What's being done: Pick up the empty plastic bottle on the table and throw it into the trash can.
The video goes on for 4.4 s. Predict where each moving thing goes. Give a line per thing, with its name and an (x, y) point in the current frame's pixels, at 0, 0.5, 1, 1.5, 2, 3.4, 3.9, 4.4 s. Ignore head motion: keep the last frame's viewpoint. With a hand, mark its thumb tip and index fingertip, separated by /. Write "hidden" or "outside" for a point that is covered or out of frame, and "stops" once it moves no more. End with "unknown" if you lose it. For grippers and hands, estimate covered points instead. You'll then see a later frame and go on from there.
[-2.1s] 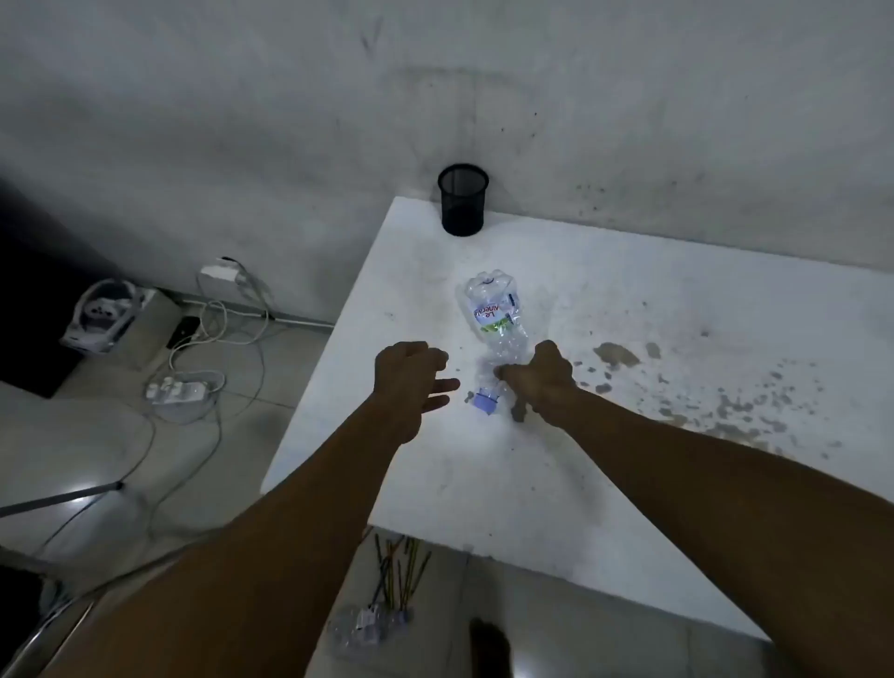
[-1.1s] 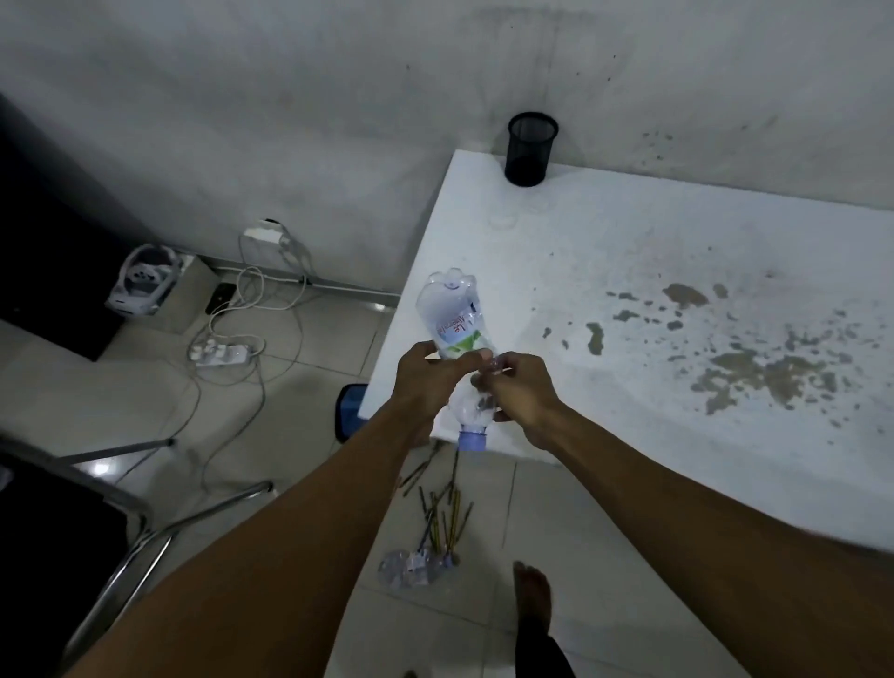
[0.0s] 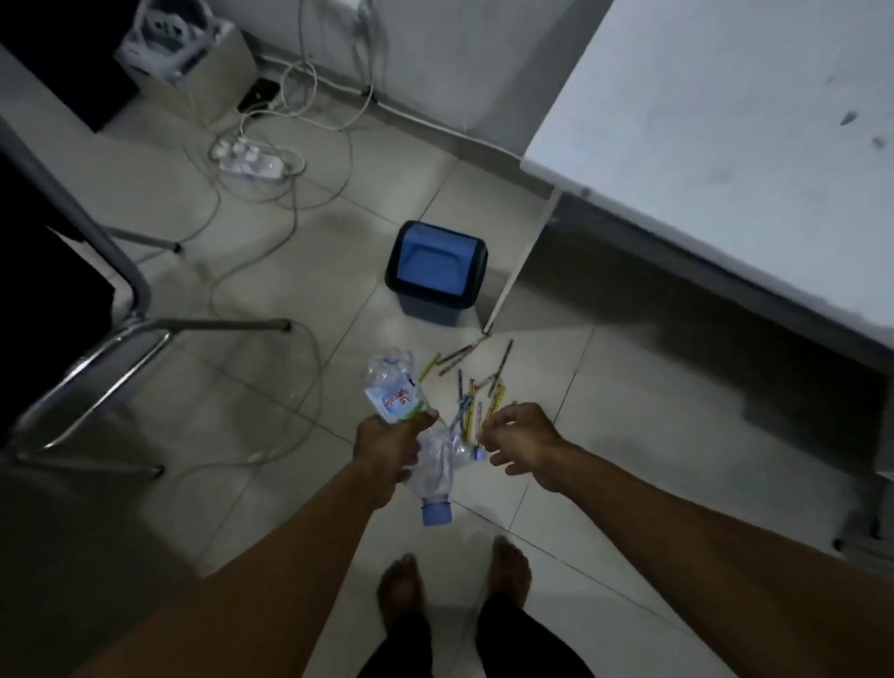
clear plastic bottle with blue-green label: (416, 433) (405, 427) (389, 378) (388, 373) (400, 323) hidden hidden hidden
clear plastic bottle with red-white label: (458, 452) (458, 452) (438, 453) (443, 438) (477, 359) (452, 341) (461, 340) (461, 338)
left hand: (436, 410)/(425, 421) (417, 414)/(409, 421) (402, 367)/(395, 370) (403, 364)/(398, 372) (393, 341)/(388, 333) (441, 283)/(442, 261) (444, 277)/(439, 261) (421, 267)/(429, 265)
right hand: (483, 435)/(482, 435) (450, 445)/(448, 441) (436, 472)/(438, 436) (443, 445)/(439, 420) (473, 369)/(477, 340) (447, 341)/(444, 293) (454, 341)/(448, 289) (457, 337)/(449, 300)

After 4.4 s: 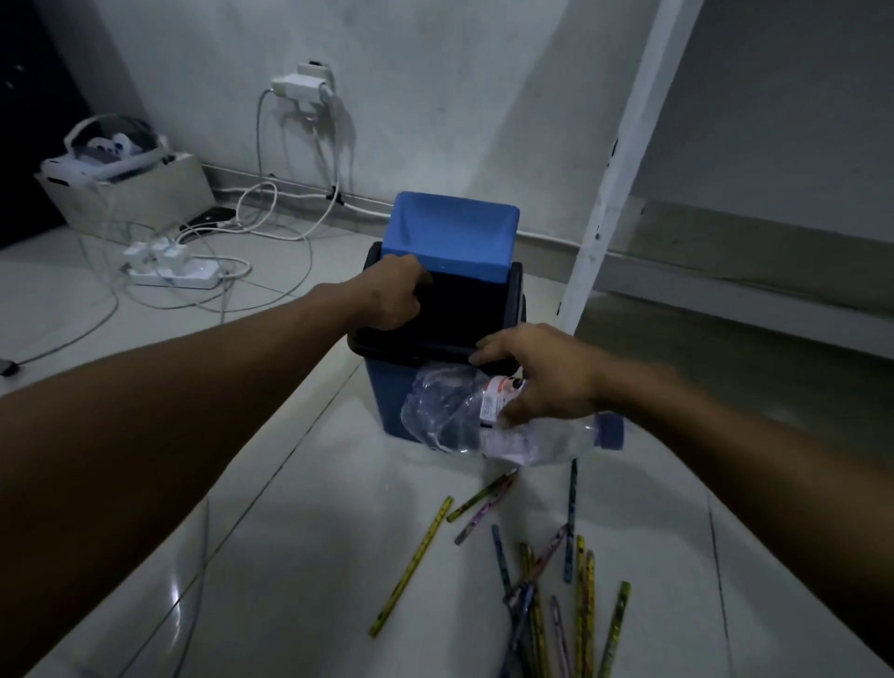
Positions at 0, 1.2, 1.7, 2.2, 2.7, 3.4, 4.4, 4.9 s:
clear plastic bottle with red-white label: (503, 419) (447, 234) (431, 298) (426, 316) hidden hidden hidden hidden
blue swing-lid trash can: (441, 322) (442, 339) (443, 331) (443, 326) (448, 312) (458, 304) (465, 303) (461, 320)
left hand: (406, 300)/(421, 303) (402, 289)/(398, 226) (398, 295)/(392, 228) (389, 285)/(392, 223) (383, 272)/(389, 218) (404, 274)/(385, 217) (405, 205)/(394, 207) (404, 222)/(392, 217)
right hand: (494, 417)/(467, 346) (455, 266)/(486, 185) (472, 307)/(474, 306) (466, 318)/(452, 285) (392, 312)/(435, 331) (405, 313)/(446, 312) (432, 317)/(465, 314) (473, 312)/(481, 296)

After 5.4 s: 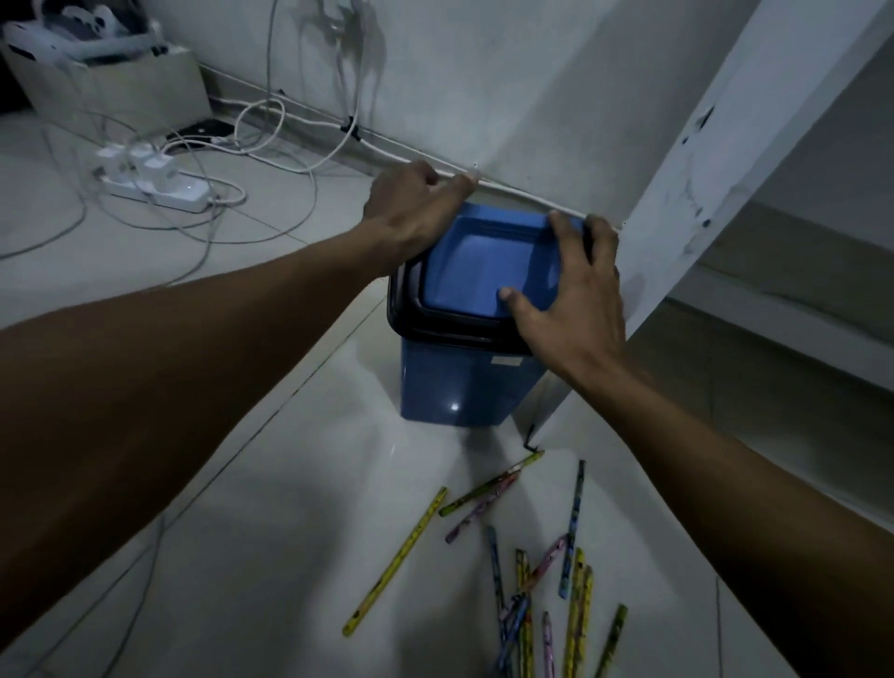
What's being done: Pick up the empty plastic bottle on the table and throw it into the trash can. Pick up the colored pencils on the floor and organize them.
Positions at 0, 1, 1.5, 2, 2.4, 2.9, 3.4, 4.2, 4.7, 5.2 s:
blue swing-lid trash can: (482, 310) (485, 322) (490, 330) stops
left hand: (476, 167)/(444, 203) (365, 238)/(364, 264) (412, 530)/(395, 511) (395, 533)/(387, 525) (375, 483)/(376, 490) (391, 478)/(402, 483) (500, 479)/(498, 497) (439, 492)/(428, 515) (478, 483)/(484, 496) (432, 477)/(444, 500)
right hand: (504, 286)/(558, 212) (525, 340)/(541, 274) (507, 540)/(500, 500) (501, 513)/(498, 493) (475, 492)/(457, 485) (463, 451)/(457, 454) (506, 436)/(511, 427) (504, 503)/(498, 496) (479, 513)/(476, 509) (477, 566)/(501, 519)

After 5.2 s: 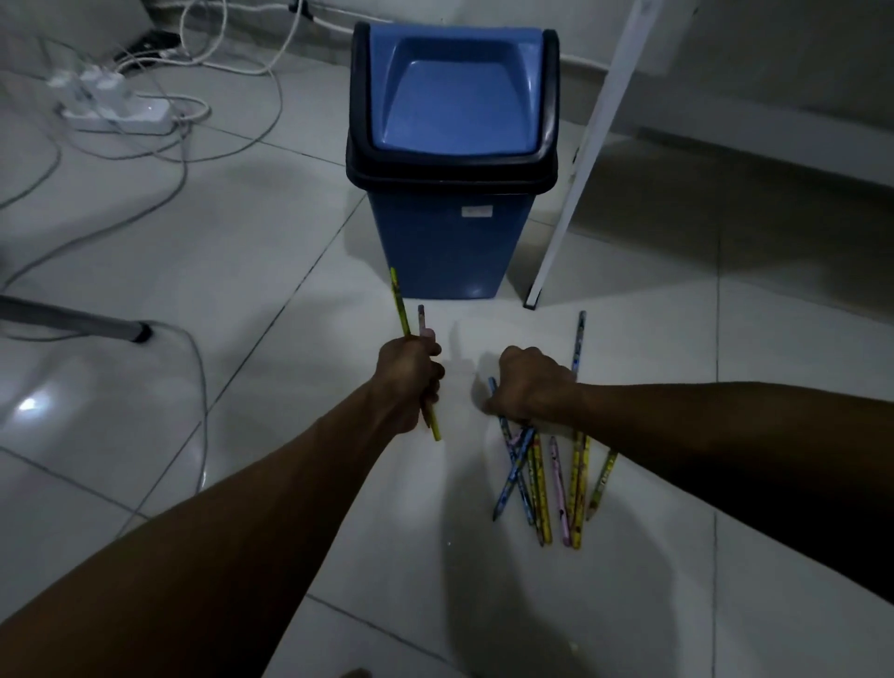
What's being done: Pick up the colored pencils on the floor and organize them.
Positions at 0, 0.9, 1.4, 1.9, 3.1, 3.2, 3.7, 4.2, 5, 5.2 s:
bunch of colored pencils: (553, 468) (553, 468) (553, 468) (553, 468) (553, 468) (530, 376) (530, 369) (495, 394) (549, 434) (567, 441)
left hand: (429, 331)/(444, 351) (482, 415)/(444, 418) (478, 370)/(483, 379) (499, 363)/(507, 365) (555, 370)/(553, 387) (553, 376)/(555, 388) (551, 361)/(559, 375) (532, 405)/(520, 408) (552, 427)/(522, 421) (561, 434)/(534, 411)
right hand: (486, 408)/(505, 370) (565, 327)/(562, 344) (605, 350)/(599, 355) (568, 343)/(583, 354) (625, 415)/(636, 420) (610, 434)/(636, 437) (654, 436)/(644, 453) (586, 440)/(608, 446) (571, 451)/(596, 438) (604, 441)/(619, 439)

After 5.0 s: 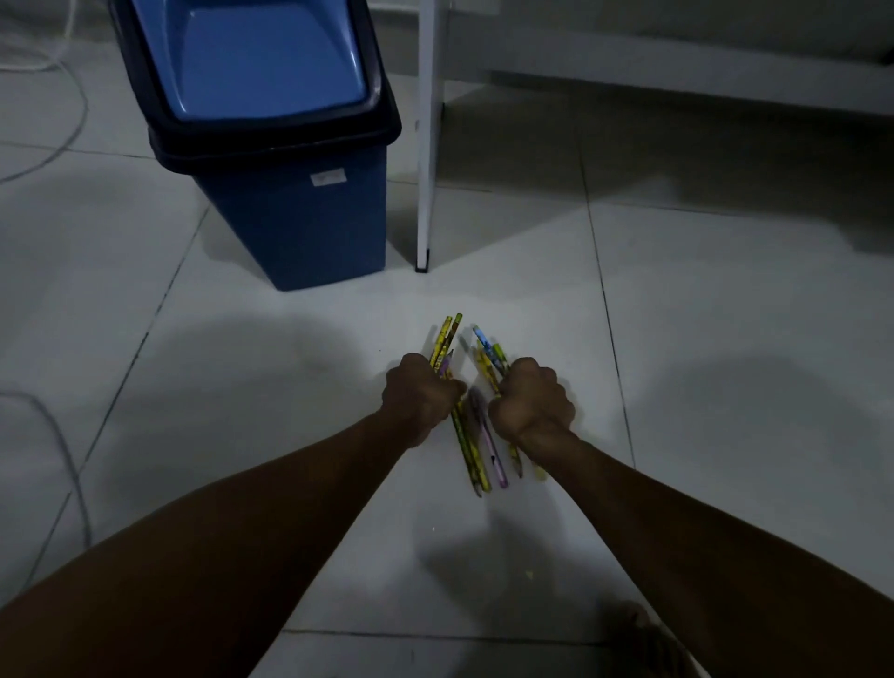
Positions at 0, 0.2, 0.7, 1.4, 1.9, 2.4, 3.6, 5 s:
bunch of colored pencils: (472, 389) (490, 390) (505, 400) (489, 392) (486, 383) (471, 315) (513, 299) (497, 218)
left hand: (467, 380)/(440, 384) (478, 385)/(447, 370) (489, 379)/(455, 372) (469, 379)/(452, 375) (450, 343)/(460, 358) (489, 232)/(468, 259) (543, 202)/(498, 270) (454, 251)/(458, 276)
right hand: (490, 398)/(511, 379) (517, 380)/(531, 374) (536, 382)/(529, 392) (513, 422)/(528, 415) (506, 371)/(508, 373) (480, 294)/(473, 322) (512, 254)/(495, 261) (456, 214)/(460, 208)

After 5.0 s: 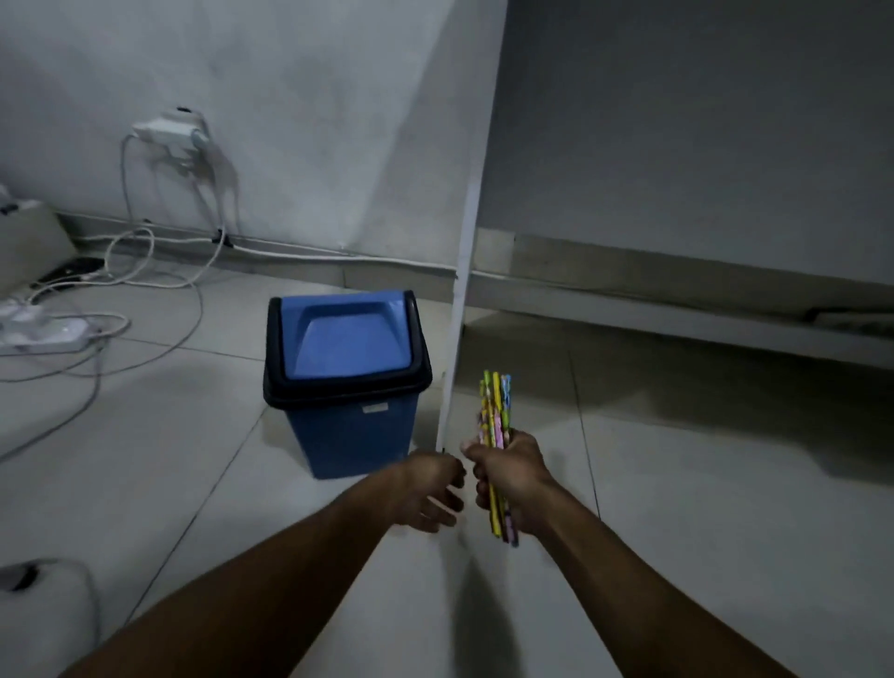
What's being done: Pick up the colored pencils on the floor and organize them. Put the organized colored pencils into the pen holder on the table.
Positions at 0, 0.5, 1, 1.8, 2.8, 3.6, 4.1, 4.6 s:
bunch of colored pencils: (497, 456) (496, 440) (630, 285) hidden outside outside outside outside
left hand: (464, 473)/(466, 491) (448, 411)/(472, 397) (374, 161)/(401, 163) unknown
right hand: (467, 448)/(470, 443) (450, 436)/(469, 440) (504, 295)/(579, 290) unknown

